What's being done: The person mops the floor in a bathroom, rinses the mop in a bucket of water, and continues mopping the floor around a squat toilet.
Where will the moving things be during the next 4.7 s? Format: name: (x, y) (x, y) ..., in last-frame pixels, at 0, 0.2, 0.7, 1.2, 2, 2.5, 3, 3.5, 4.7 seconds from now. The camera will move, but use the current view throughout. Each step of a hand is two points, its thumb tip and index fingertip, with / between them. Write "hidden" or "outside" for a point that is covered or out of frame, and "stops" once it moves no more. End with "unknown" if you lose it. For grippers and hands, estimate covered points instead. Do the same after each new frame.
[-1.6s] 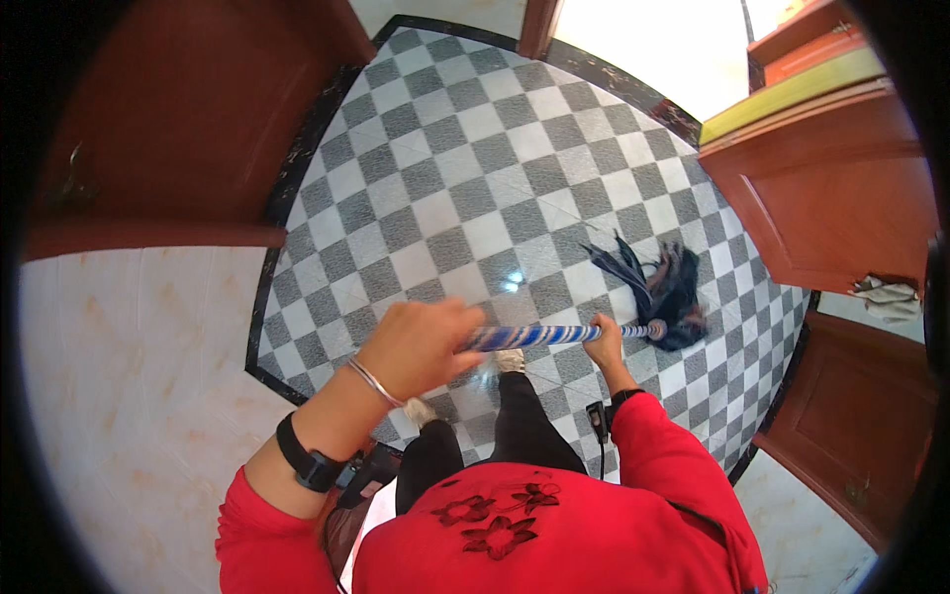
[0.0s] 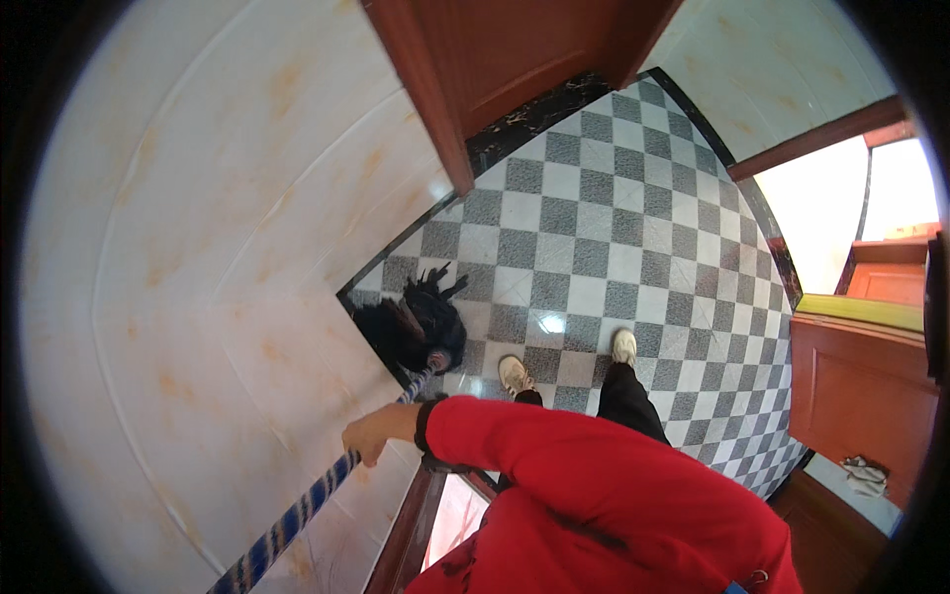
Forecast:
string mop with blue striped handle: (413, 391) (452, 370) (574, 229) (771, 154) (771, 277) (691, 290) (572, 423) (681, 376) (818, 425)
right hand: (374, 467)/(367, 458) (406, 458)/(402, 449) (532, 301)/(525, 296) (705, 165)/(707, 156) (735, 301)/(738, 299) (635, 284)/(644, 274) (499, 460)/(493, 444) (629, 417)/(619, 405) (776, 425)/(779, 429)

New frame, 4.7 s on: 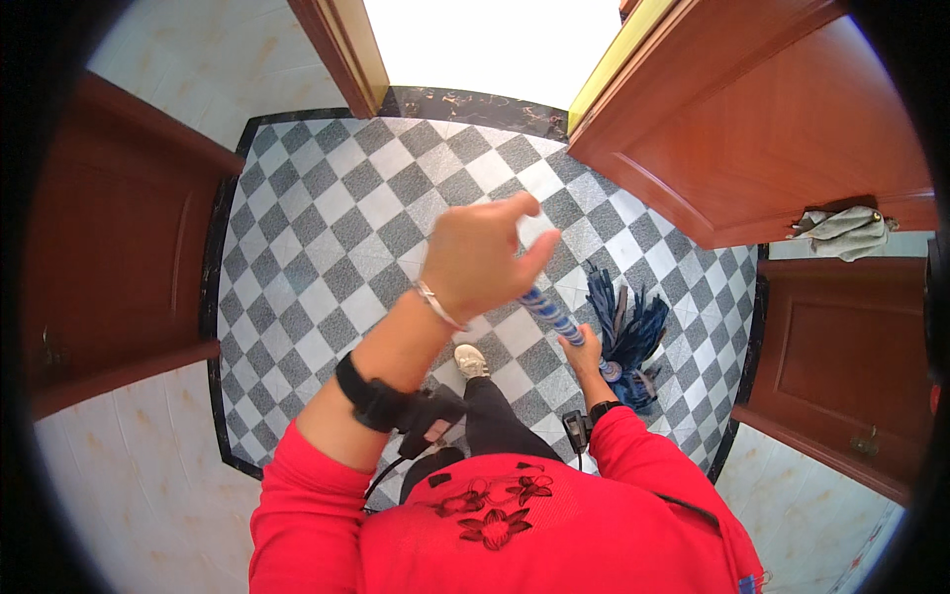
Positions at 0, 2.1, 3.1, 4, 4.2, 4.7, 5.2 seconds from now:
string mop with blue striped handle: (566, 328) (438, 570) (661, 416) outside outside outside (675, 446)
left hand: (544, 234)/(533, 222) outside (714, 417)/(729, 407) outside outside outside outside
right hand: (559, 337)/(573, 336) (450, 536)/(438, 526) (635, 402)/(639, 394) (493, 593)/(489, 593) outside outside (638, 436)/(632, 427)

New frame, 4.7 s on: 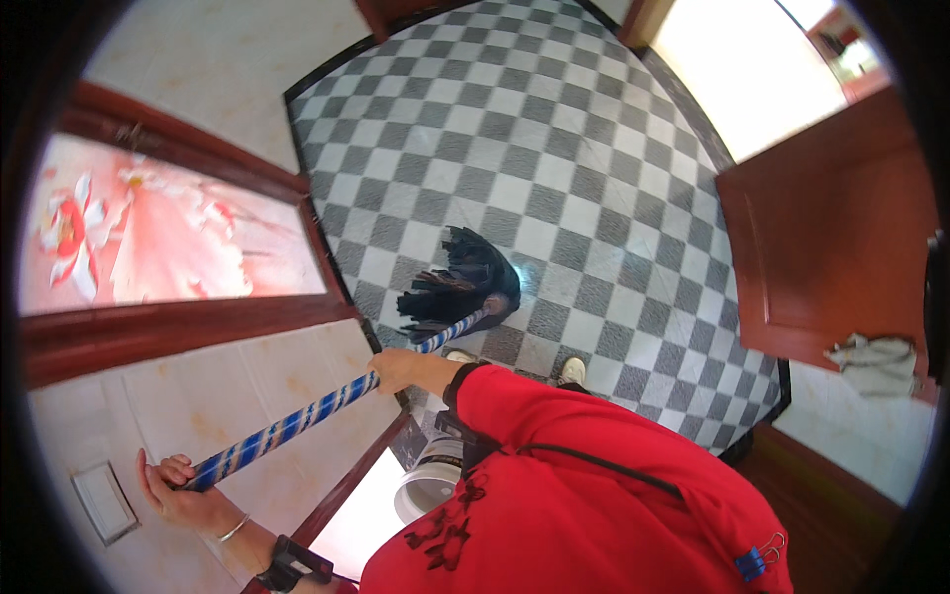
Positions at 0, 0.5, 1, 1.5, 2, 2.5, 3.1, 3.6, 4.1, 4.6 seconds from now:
string mop with blue striped handle: (425, 347) (685, 292) (758, 409) (729, 376) (557, 247) (432, 294) (673, 266) (646, 376) (453, 553) (528, 590)
left hand: (141, 467)/(137, 444) (604, 173)/(609, 159) (812, 351)/(815, 360) (810, 309)/(815, 325) (238, 161)/(284, 125) unknown
right hand: (384, 391)/(375, 382) (637, 299)/(637, 291) (718, 408)/(722, 411) (674, 379)/(679, 383) (467, 265)/(479, 259) (376, 331)/(375, 325) (635, 296)/(632, 286) (640, 357)/(646, 355) (466, 499)/(464, 494) (531, 546)/(529, 541)

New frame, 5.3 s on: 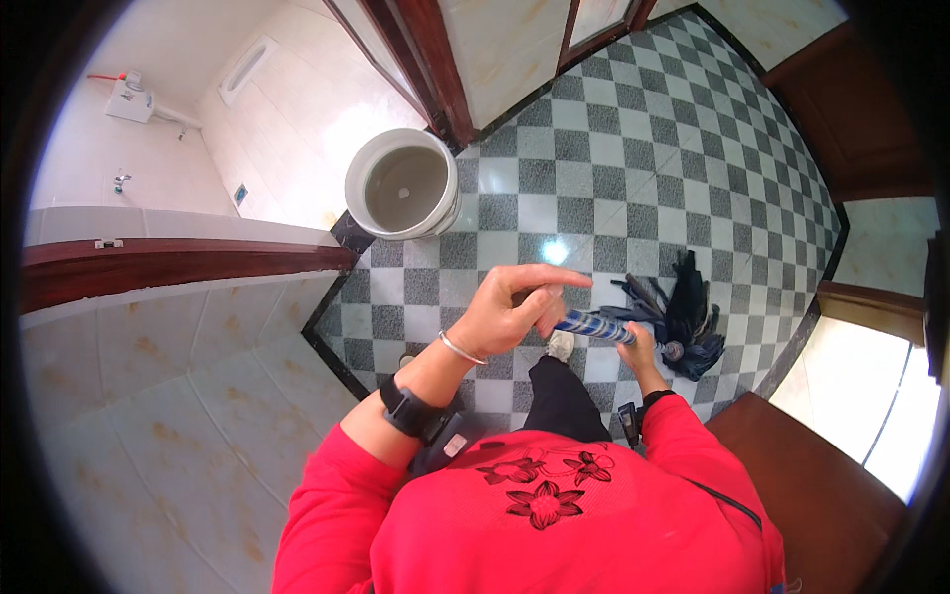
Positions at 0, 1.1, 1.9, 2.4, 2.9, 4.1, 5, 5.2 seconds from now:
string mop with blue striped handle: (613, 331) (245, 470) (269, 390) (520, 332) (500, 222) (489, 203) (483, 218) (500, 273)
white plastic bucket: (402, 186) (402, 186) (402, 186) (402, 186) (402, 186) (390, 196) (365, 182) (363, 184)
left hand: (547, 295)/(581, 279) (134, 547)/(123, 526) (60, 394)/(51, 349) (309, 280)/(339, 227) (375, 281)/(384, 288) (379, 250)/(384, 253) (330, 209)/(326, 208) (338, 224)/(333, 225)
right hand: (619, 337)/(625, 336) (289, 468)/(285, 463) (354, 371)/(358, 362) (515, 345)/(521, 344) (490, 191)/(500, 191) (505, 173)/(513, 171) (491, 202)/(497, 195) (505, 262)/(510, 255)

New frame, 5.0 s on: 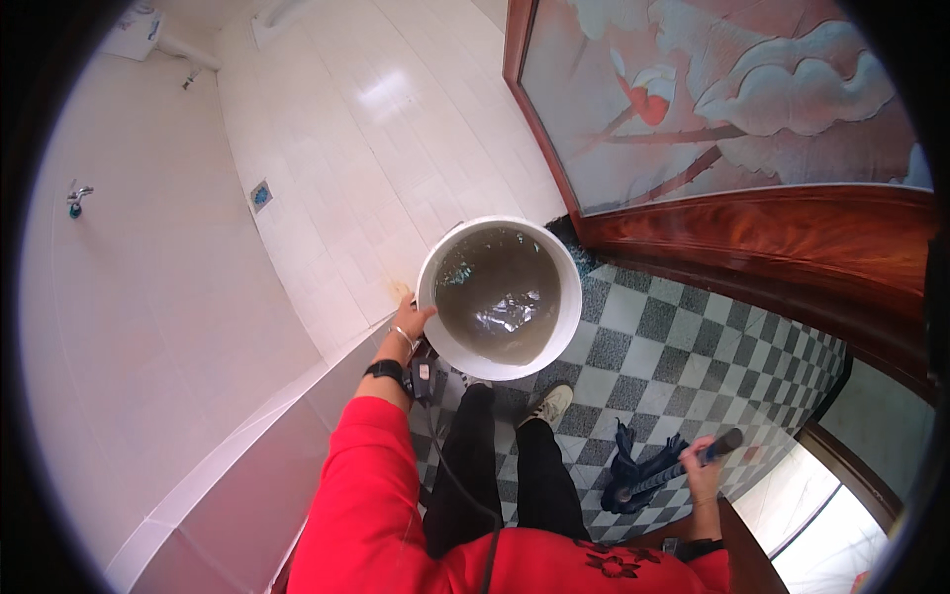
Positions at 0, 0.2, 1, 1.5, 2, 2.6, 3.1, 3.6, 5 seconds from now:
string mop with blue striped handle: (674, 471) (649, 489) (750, 564) outside hidden (567, 414) (480, 538) hidden outside
white plastic bucket: (499, 297) (493, 296) (497, 322) stops
left hand: (432, 313)/(419, 298) (441, 336)/(426, 325) (418, 435)/(417, 422) (403, 466)/(398, 451) (420, 488)/(410, 475) (400, 537)/(397, 529) (432, 552)/(428, 546) (452, 555)/(444, 545) (501, 587)/(493, 580)
right hand: (684, 453)/(694, 452) (655, 478)/(663, 476) (782, 554)/(780, 560) unknown

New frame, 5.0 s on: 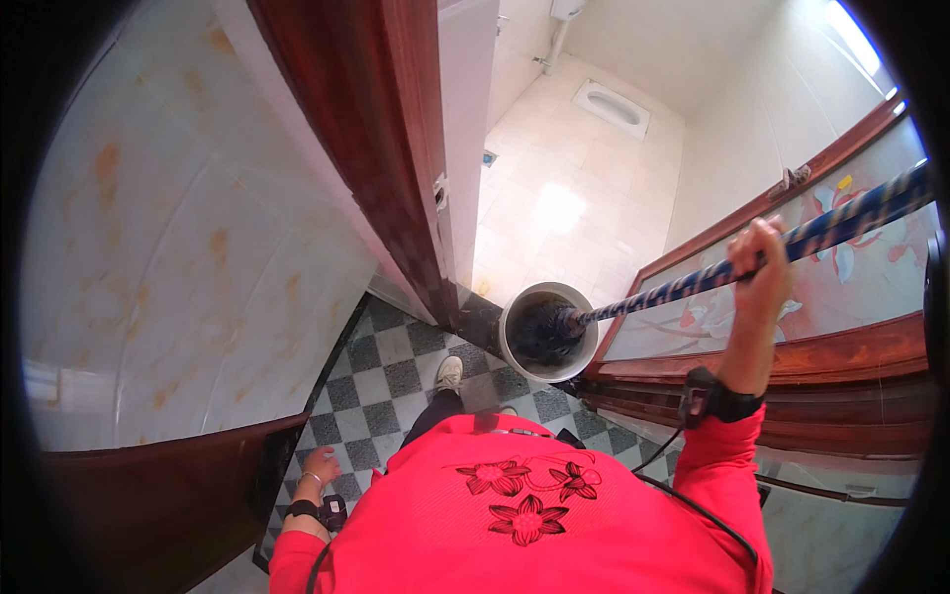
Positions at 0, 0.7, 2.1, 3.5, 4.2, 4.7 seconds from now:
string mop with blue striped handle: (675, 291) (646, 311) (662, 307) (749, 208) (662, 277) hidden
left hand: (334, 460)/(332, 450) (332, 459)/(331, 448) (424, 347)/(428, 336) (733, 238)/(743, 193) (483, 352)/(482, 344) (516, 386)/(505, 391)
right hand: (757, 221)/(765, 246) (627, 297)/(631, 304) (643, 290)/(648, 294) (916, 228)/(910, 238) (667, 280)/(668, 285) unknown

